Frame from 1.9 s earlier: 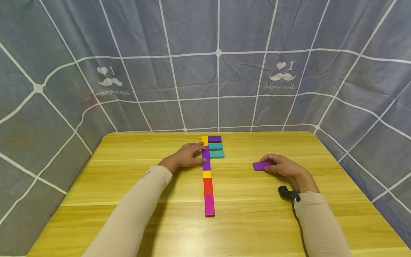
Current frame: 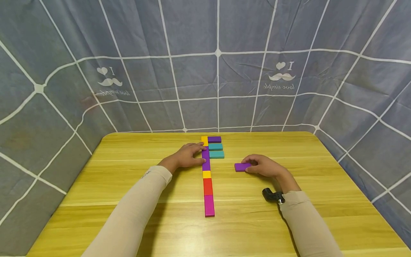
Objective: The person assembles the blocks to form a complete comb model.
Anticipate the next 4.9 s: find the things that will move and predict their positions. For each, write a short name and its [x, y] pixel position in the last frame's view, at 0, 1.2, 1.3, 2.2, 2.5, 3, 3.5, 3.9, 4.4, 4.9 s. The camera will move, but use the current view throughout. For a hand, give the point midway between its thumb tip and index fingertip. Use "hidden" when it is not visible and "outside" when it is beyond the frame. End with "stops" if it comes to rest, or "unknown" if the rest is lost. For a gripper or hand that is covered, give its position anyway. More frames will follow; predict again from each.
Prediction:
purple rectangular block: [243, 167] [228, 166] [228, 166] [223, 166] [221, 166] [219, 166] stops
right hand: [242, 168] [227, 167] [226, 167] [226, 167] [224, 167] [224, 166] stops

